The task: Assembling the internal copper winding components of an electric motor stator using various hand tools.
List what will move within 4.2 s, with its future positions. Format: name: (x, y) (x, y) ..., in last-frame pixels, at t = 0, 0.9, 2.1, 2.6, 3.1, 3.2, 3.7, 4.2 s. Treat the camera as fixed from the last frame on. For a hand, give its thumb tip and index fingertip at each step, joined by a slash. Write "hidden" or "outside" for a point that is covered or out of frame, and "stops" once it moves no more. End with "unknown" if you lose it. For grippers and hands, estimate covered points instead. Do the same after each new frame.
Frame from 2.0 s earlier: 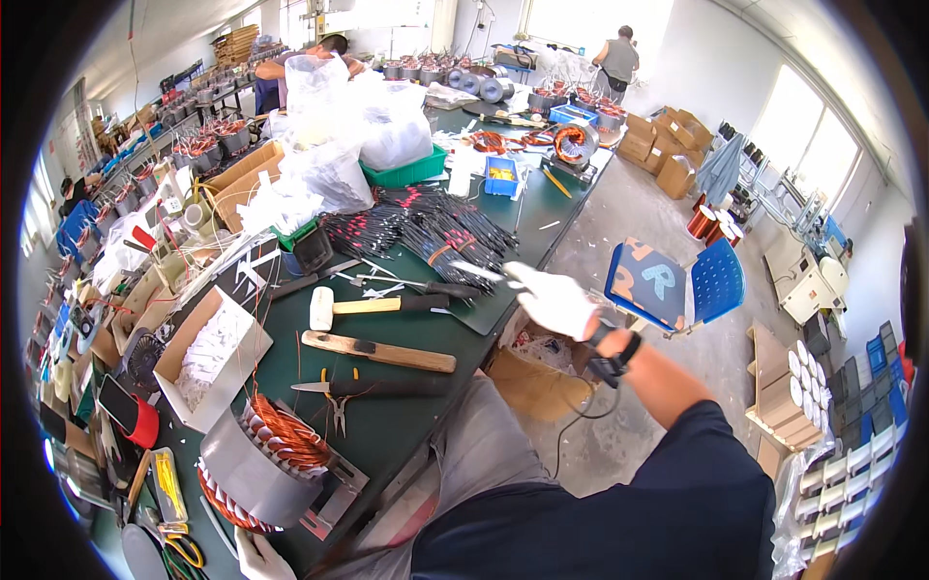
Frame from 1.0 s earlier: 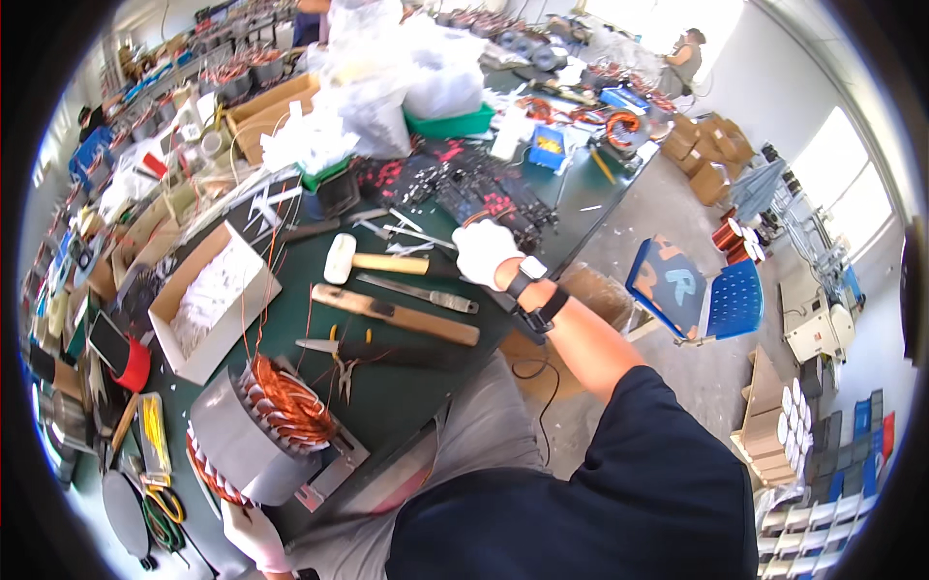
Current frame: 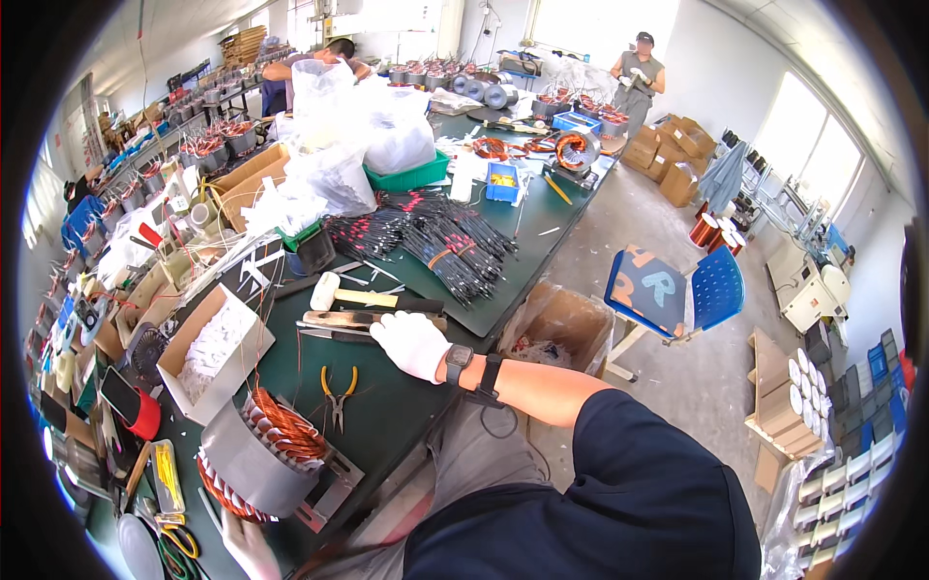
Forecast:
copper-wound motor stator: (261, 455) (293, 443) (326, 380) (320, 427) (300, 437) (306, 431) (319, 393) (319, 377)
black-handled metal rod tool: (356, 329) (393, 366) (350, 354) (358, 360) (366, 365) (372, 358) (331, 382) (351, 348)
left hand: (244, 504)/(237, 493) (244, 454)/(244, 435) (259, 452)/(255, 430) (247, 469)/(250, 426) (253, 476)/(236, 433) (252, 470)/(243, 429) (260, 460)/(255, 423) (261, 456)/(253, 417)
right hand: (391, 341)/(387, 335) (410, 365)/(426, 350) (389, 382)/(372, 381) (362, 376)/(357, 366) (354, 377)/(365, 359) (363, 370)/(374, 355) (384, 348)/(374, 349) (382, 350)/(365, 348)

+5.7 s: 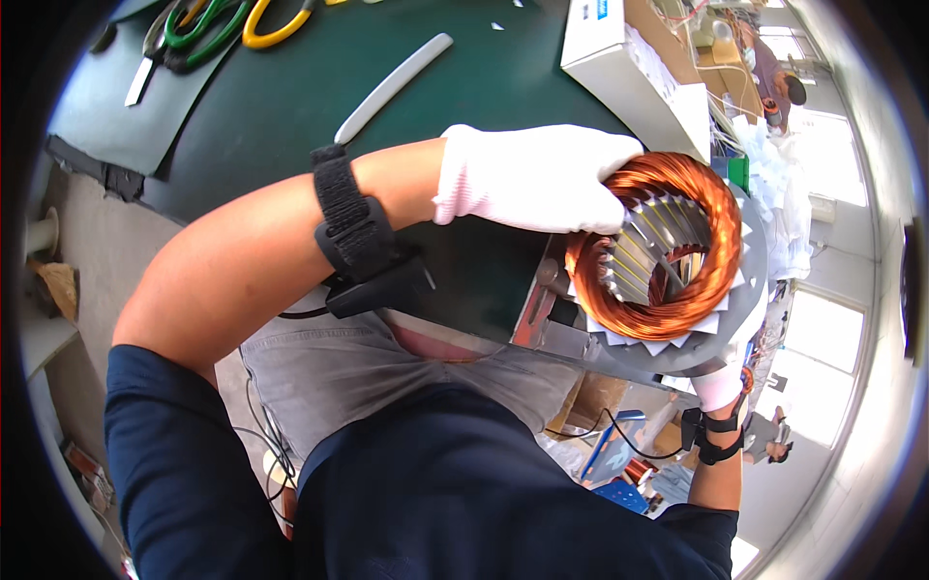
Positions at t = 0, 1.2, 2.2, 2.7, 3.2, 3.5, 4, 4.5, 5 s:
copper-wound motor stator: (668, 258) (586, 223) (672, 266) stops
black-handled metal rod tool: (656, 257) (690, 306) (719, 337) (719, 337) (719, 337) (719, 337) hidden hidden hidden
thin yellow slot wedge: hidden hidden hidden (729, 368) (660, 403) (651, 430) (595, 215) hidden hidden
left hand: (618, 221)/(625, 184) (463, 199)/(474, 164) outside (653, 342)/(690, 346) (590, 400)/(631, 390) (601, 427)/(625, 411) (526, 223)/(523, 211) (590, 233)/(584, 213) (566, 244)/(581, 205)
right hand: (684, 325)/(689, 295) (671, 310)/(685, 310) (626, 327)/(628, 327) (650, 384)/(660, 379) (648, 387)/(652, 379) (634, 411)/(661, 415) (700, 326)/(704, 309) (684, 333)/(691, 309) (693, 344)/(701, 319)

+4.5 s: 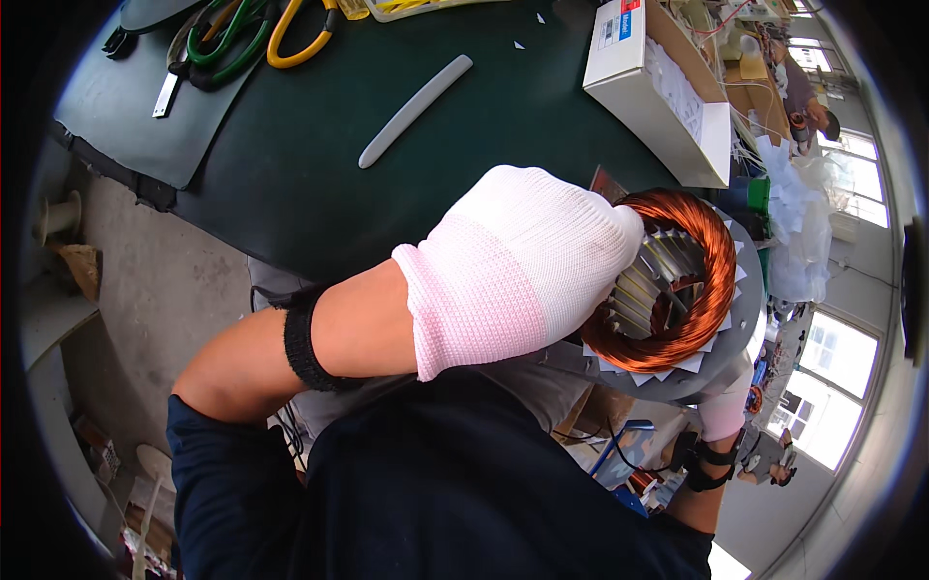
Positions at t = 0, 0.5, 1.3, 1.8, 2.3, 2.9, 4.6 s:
copper-wound motor stator: (679, 293) (679, 293) (679, 293) (679, 293) (679, 293) (670, 294) (698, 287)
metal stator stand: (569, 352) (569, 352) (569, 352) (569, 352) (569, 352) (569, 352) (625, 321)
flat wooden stick: (707, 302) (707, 302) (707, 302) (707, 302) (707, 302) hidden (688, 284)
black-handled metal rod tool: hidden hidden (692, 319) (680, 308) (671, 313) hidden (669, 350)
gray plastic strip: (415, 109) (415, 109) (415, 109) (415, 109) (428, 89) (584, 228) (475, 132)
left hand: (597, 262)/(593, 243) (574, 270)/(591, 232) (601, 212)/(568, 201) (521, 175)/(515, 145) (412, 121)/(392, 101) (538, 205)/(525, 196) (563, 348)/(544, 349)
right hand: (688, 354)/(697, 331) (696, 365)/(707, 341) (681, 318)/(690, 325) (682, 321)/(689, 331) (682, 338)/(681, 342) (777, 282)/(761, 254) (681, 321)/(686, 324)

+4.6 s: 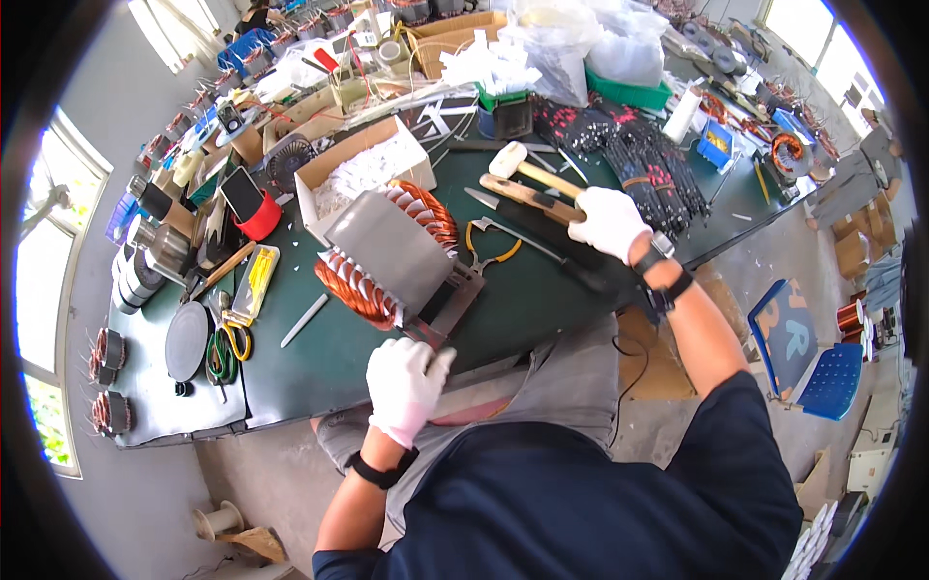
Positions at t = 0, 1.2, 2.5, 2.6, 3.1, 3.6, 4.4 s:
copper-wound motor stator: (388, 255) (388, 255) (388, 255) (388, 255) (388, 255) (364, 252) (339, 251)
metal stator stand: (447, 306) (415, 328) (415, 328) (415, 328) (415, 328) (428, 305) (375, 326)
flat wooden stick: (540, 202) (343, 353) (340, 347) (328, 360) (454, 282) (550, 258) (432, 284)
white-headed mallet: (537, 173) (575, 144) (433, 326) (456, 378) (560, 274) (642, 258) (485, 265)
left hand: (450, 358)/(428, 371) (335, 395)/(317, 384) (335, 382)/(310, 383) (323, 403)/(300, 405) (514, 382)/(496, 326) (426, 347)/(417, 310) (522, 316)/(521, 313)
right hand: (573, 224)/(589, 217) (618, 163)/(631, 160) (485, 371)/(503, 360) (512, 416)/(526, 402) (523, 393)/(519, 365) (598, 358)/(588, 332) (580, 277)/(584, 260)

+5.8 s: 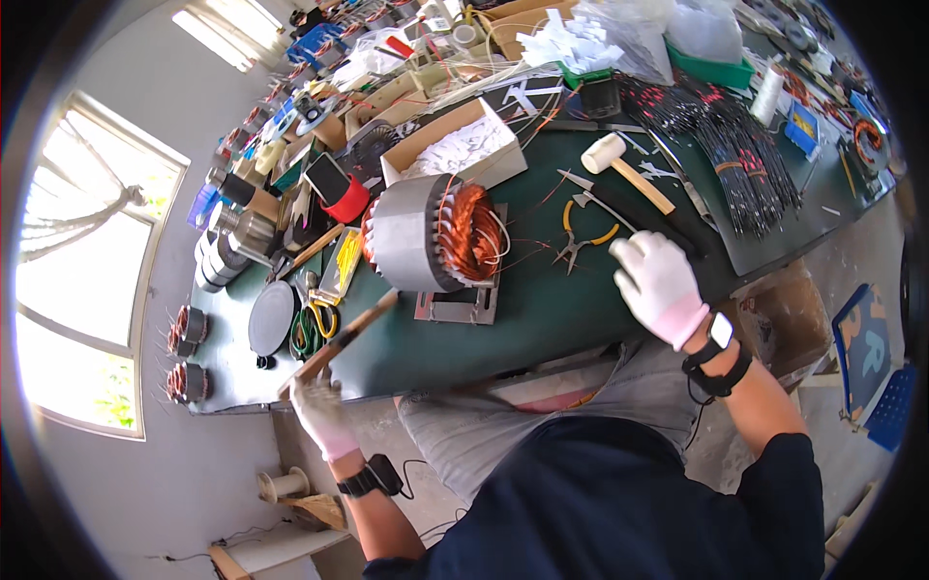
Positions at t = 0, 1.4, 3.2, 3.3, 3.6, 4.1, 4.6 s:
copper-wound motor stator: (433, 232) (463, 244) (467, 252) (467, 252) (462, 255) (474, 245) (453, 253)
flat wooden stick: (341, 344) (342, 320) stops
left hand: (295, 380)/(307, 366) (415, 311)/(408, 281) (412, 304)/(421, 296) (413, 305)/(422, 300) (397, 304)/(429, 318) (426, 304)/(436, 301) (394, 311)/(414, 295)
right hand: (626, 269)/(625, 248) (622, 252)/(610, 235) (615, 252)/(617, 249) (614, 253)/(617, 249) (616, 255)/(621, 253) (625, 252)/(630, 254) (609, 261)/(617, 259)

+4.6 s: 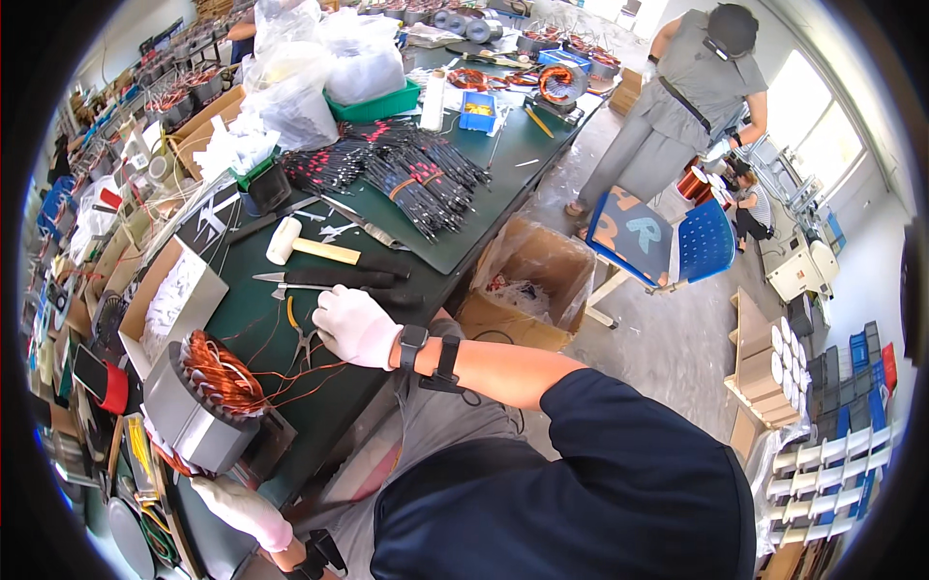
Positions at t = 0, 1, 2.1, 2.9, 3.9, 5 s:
yellow-handled pliers: (302, 336) (302, 336) (302, 336) (302, 336) (333, 97) (196, 350)
left hand: (194, 482)/(201, 459) (209, 479)/(193, 469) (207, 465)/(199, 439) (217, 476)/(208, 454) (192, 462)/(189, 417) (195, 466)/(192, 436)
right hand: (326, 335)/(332, 329) (323, 338)/(329, 330) (331, 321)/(328, 319) (329, 327)/(329, 324) (362, 113)/(353, 99) (232, 337)/(227, 322)

